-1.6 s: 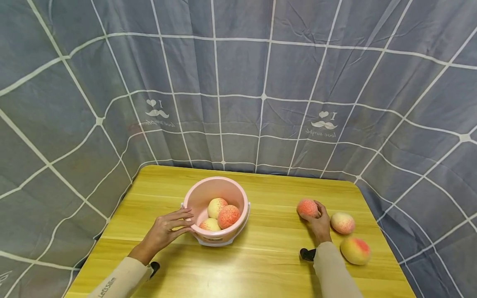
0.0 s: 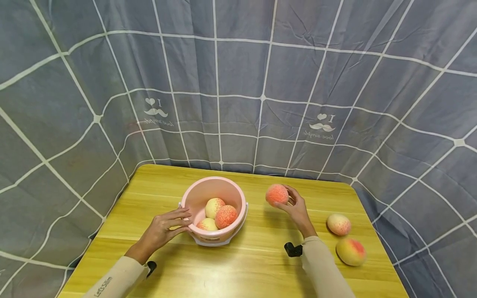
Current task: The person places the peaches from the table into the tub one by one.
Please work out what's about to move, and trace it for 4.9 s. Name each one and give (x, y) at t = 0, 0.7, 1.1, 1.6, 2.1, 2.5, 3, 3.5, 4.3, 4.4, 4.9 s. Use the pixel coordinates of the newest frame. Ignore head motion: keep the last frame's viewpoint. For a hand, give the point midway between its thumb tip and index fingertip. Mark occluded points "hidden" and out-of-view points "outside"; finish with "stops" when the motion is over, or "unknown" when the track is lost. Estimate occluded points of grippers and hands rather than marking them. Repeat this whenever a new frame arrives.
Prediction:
red and pale yellow peach: (277, 195) (260, 187) (251, 186) (240, 186) (229, 189) (220, 190) (212, 192) (201, 209) stops
right hand: (277, 194) (260, 185) (250, 184) (239, 185) (227, 188) (218, 189) (209, 190) (208, 185) (224, 183) (226, 182) (244, 180)

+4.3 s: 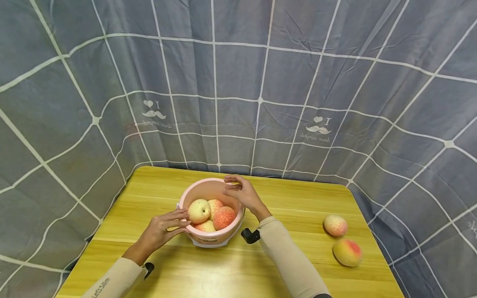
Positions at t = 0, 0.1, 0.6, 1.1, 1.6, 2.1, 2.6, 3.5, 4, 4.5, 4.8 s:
right hand: (221, 185) (224, 184) (242, 182) (266, 183) (291, 187) (306, 192) (317, 200) (339, 221) (350, 234) (350, 242) (347, 247)

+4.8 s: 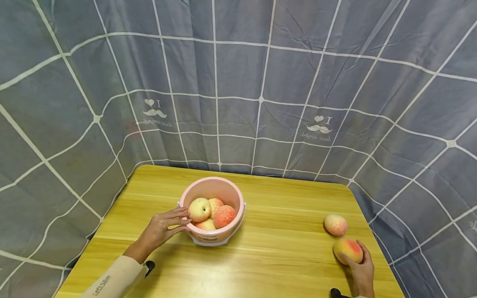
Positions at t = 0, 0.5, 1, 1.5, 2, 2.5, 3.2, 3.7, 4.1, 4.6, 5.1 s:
large yellow peach with red tip: (348, 251) (348, 252) (346, 251) (334, 251) (318, 244) (302, 236) (283, 227) (276, 217) (269, 206) (255, 194) (238, 185)
right hand: (348, 246) (348, 247) (345, 247) (335, 247) (317, 239) (301, 231) (282, 223) (275, 214) (268, 203) (254, 191) (235, 182)

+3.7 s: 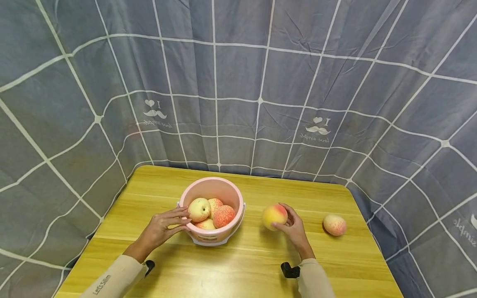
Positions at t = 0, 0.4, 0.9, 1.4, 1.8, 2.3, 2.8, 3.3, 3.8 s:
large yellow peach with red tip: (275, 217) (268, 205) (254, 194) (238, 185) (228, 178) (220, 180) (218, 195) stops
right hand: (274, 214) (268, 203) (253, 191) (235, 182) (225, 176) (217, 177) (220, 175) (231, 176) (244, 179)

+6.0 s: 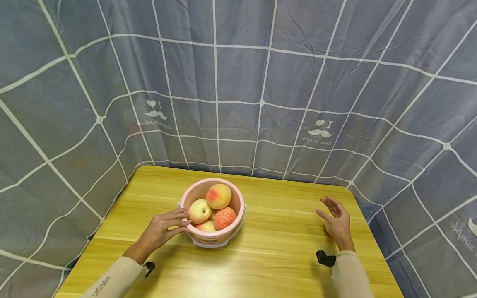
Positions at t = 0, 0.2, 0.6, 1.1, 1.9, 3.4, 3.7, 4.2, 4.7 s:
pale yellow and pink peach: (330, 228) (330, 228) (330, 228) (330, 228) (338, 227) (315, 223) (307, 220) (297, 217) (289, 213)
right hand: (319, 203) (326, 206) (335, 210) (339, 220) (337, 225) (315, 221) (306, 219) (296, 216) (288, 213)

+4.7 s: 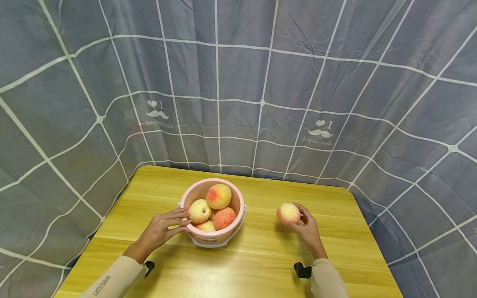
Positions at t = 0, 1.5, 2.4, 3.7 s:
pale yellow and pink peach: (288, 214) (257, 197) (232, 199) (207, 220)
right hand: (288, 213) (255, 196) (230, 198) (214, 204)

